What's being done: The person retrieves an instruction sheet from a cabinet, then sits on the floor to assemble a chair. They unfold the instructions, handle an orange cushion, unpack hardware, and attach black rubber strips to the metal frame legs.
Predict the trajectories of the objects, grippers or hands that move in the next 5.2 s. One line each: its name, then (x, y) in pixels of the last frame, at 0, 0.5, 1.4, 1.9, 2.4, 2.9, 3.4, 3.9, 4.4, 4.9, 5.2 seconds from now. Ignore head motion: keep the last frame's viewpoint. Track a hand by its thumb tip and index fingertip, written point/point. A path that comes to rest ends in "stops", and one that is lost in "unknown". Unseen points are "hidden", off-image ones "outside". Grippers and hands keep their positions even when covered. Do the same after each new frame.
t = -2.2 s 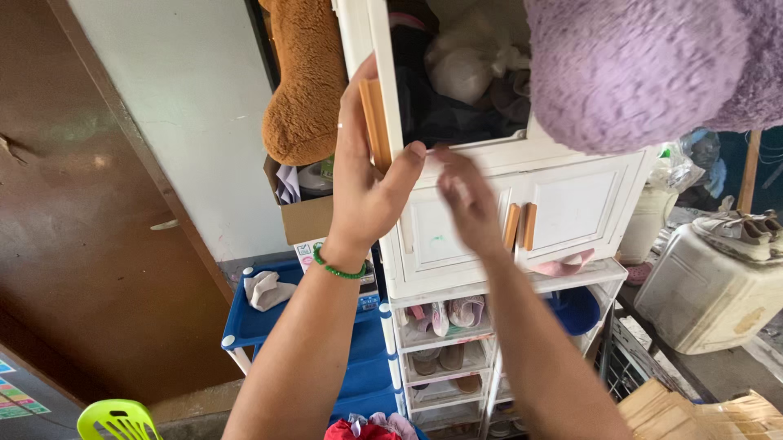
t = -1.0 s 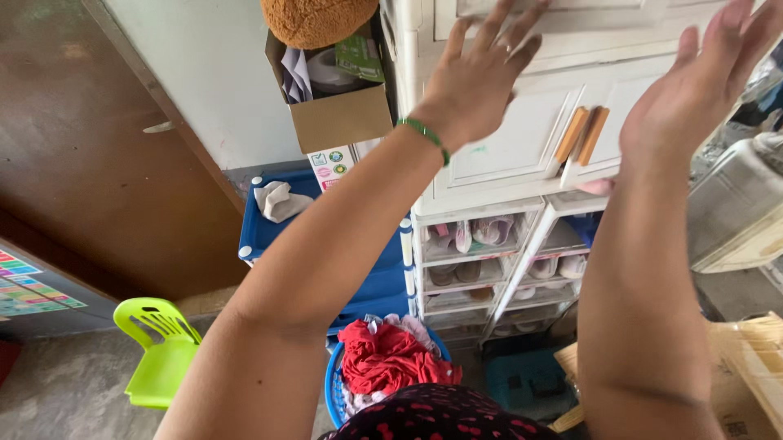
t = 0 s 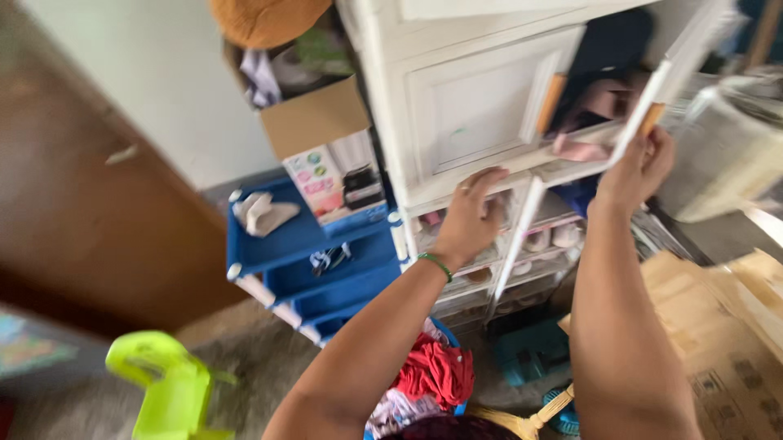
small white cabinet door with orange handle: (677, 71) (759, 136) hidden hidden hidden hidden hidden hidden hidden hidden hidden
white instruction sheet: (259, 78) (259, 78) (259, 78) (72, 311) outside outside outside outside outside outside outside
left hand: (494, 202)/(502, 174) (448, 189)/(445, 159) (214, 258)/(216, 241) (160, 302)/(176, 294) outside outside outside outside outside outside outside
right hand: (641, 132)/(655, 123) (560, 154)/(564, 141) (318, 138)/(324, 109) (180, 325)/(166, 319) outside outside outside outside outside outside outside

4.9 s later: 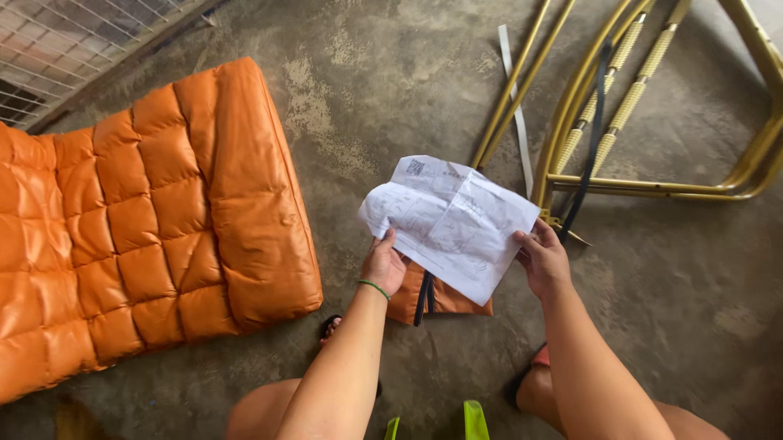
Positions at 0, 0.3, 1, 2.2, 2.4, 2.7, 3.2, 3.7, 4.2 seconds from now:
white instruction sheet: (450, 224) (450, 267) (448, 426) (428, 371) (426, 349) (419, 334) (411, 324) (387, 313) (372, 314)
left hand: (394, 230)/(399, 219) (364, 251)/(381, 249) (368, 335)/(374, 323) (337, 311)/(347, 309) (339, 298)/(349, 298) (339, 293)/(349, 291) (338, 291)/(349, 291) (330, 294)/(335, 297) (313, 299)/(320, 300)
right hand: (519, 234)/(527, 218) (515, 256)/(519, 237) (543, 332)/(539, 323) (519, 294)/(516, 285) (511, 280)/(509, 275) (502, 269)/(501, 265) (492, 261)/(490, 259) (459, 259)/(459, 251) (443, 259)/(442, 252)

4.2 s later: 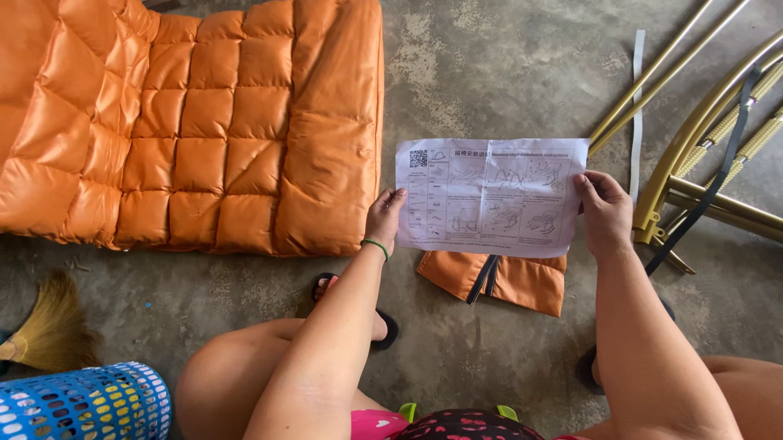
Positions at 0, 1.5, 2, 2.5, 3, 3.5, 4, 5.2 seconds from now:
white instruction sheet: (488, 197) (444, 227) (476, 221) (522, 202) stops
large orange quilted cushion: (165, 132) (175, 161) (202, 151) (200, 144) (202, 151) (213, 157) (216, 153) (262, 147)
left hand: (402, 190)/(407, 197) (335, 246)/(342, 252) (377, 204)/(388, 209) (412, 175)/(421, 187) (404, 165)/(416, 165) (308, 223)/(321, 228) (314, 182)/(324, 174) (327, 167)/(316, 180)
right hand: (577, 177)/(575, 174) (434, 243)/(432, 232) (496, 280)/(489, 263) (402, 215)/(398, 213) (404, 180)/(400, 183) (416, 170)/(411, 179) (433, 113)/(424, 123) (345, 153)/(347, 132)

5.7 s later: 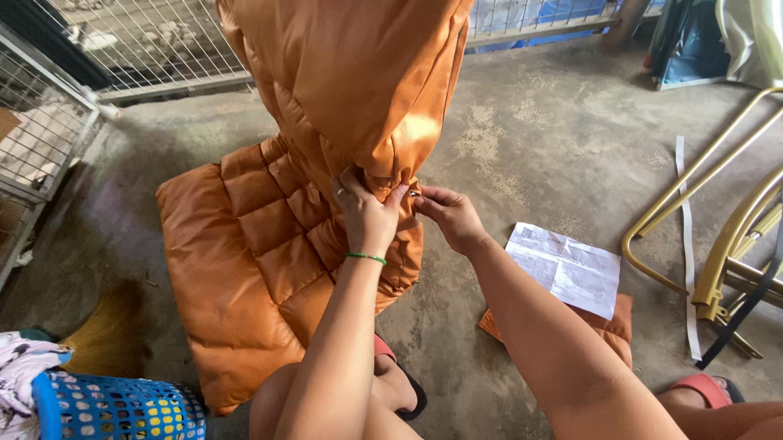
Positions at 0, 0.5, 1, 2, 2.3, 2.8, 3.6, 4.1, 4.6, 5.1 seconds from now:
large orange quilted cushion: (312, 196) (309, 190) (321, 188) (320, 219) (321, 218) (301, 235) (285, 211) (297, 201) (302, 211) (274, 209)
left hand: (406, 183)/(353, 164) (409, 191)/(372, 165) (424, 194)/(370, 174) (407, 264)/(387, 233) (395, 298)/(389, 304) (355, 317)/(365, 329) (317, 300)/(329, 305) (348, 282)/(366, 279) (375, 278)/(393, 272) (329, 295)/(344, 312)
right hand: (420, 201)/(415, 190) (429, 195)/(429, 191) (430, 192)/(424, 188) (441, 233)/(443, 230) (453, 224)/(461, 212) (446, 266)/(450, 259) (470, 286)/(461, 284) (503, 232)/(526, 236) (432, 260)/(430, 226) (428, 318)/(432, 266)

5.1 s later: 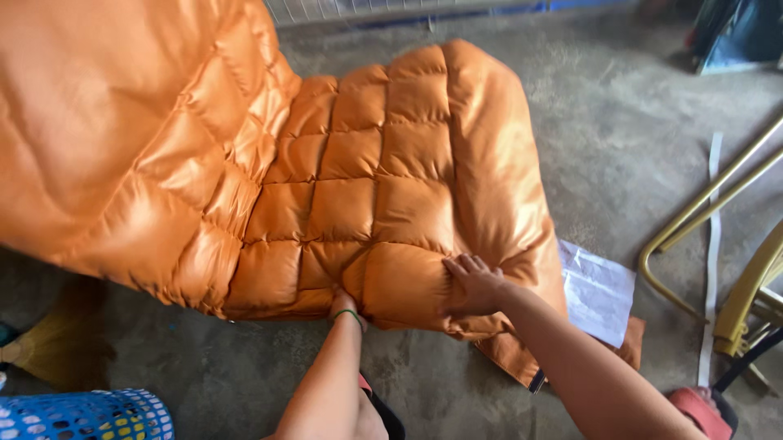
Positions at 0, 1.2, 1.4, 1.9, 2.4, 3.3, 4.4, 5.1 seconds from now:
large orange quilted cushion: (269, 183) (153, 198) (209, 175) (326, 182) (510, 110) (781, 142) (733, 222) (671, 232)
left hand: (329, 280)/(344, 296) (400, 176)/(394, 174) (436, 205)/(429, 190) (260, 197)/(279, 154) (472, 217)/(472, 188) (569, 73)/outside (460, 70)/(475, 39) (459, 211)/(439, 145)
right hand: (438, 316)/(445, 257) (438, 202)/(403, 146) (535, 118)/(513, 77) (600, 44)/outside (495, 69)/outside outside (749, 221)/outside outside

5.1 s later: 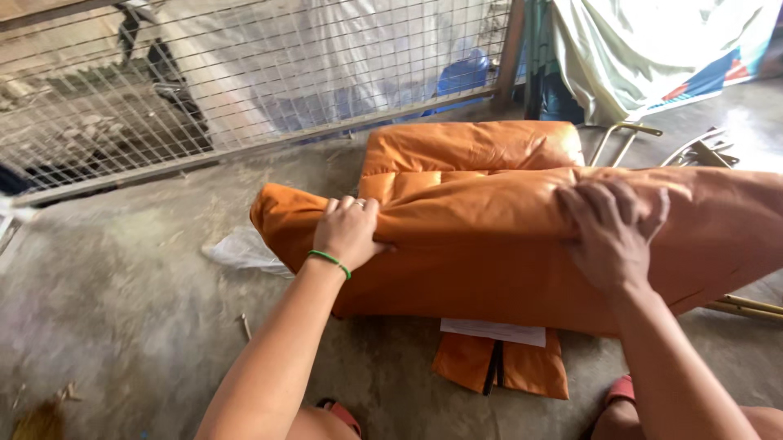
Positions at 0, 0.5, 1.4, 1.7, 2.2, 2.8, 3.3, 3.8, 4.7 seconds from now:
large orange quilted cushion: (502, 232) (466, 258) (379, 244) (378, 237) (378, 233) (366, 233) (371, 210) (341, 224) (396, 214)
left hand: (393, 249)/(371, 212) (406, 293)/(372, 261) (409, 198)/(389, 161) (449, 151)/(418, 128) (309, 328)/(313, 329) (389, 323)/(384, 320) (381, 289)/(372, 286) (378, 291)/(362, 307) (474, 218)/(462, 211)
right hand: (571, 244)/(562, 192) (560, 220)/(551, 171) (438, 278)/(431, 243) (429, 287)/(434, 252) (455, 245)/(459, 242) (435, 248)/(443, 242) (419, 293)/(412, 265) (484, 324)/(491, 314) (470, 235)/(472, 231)

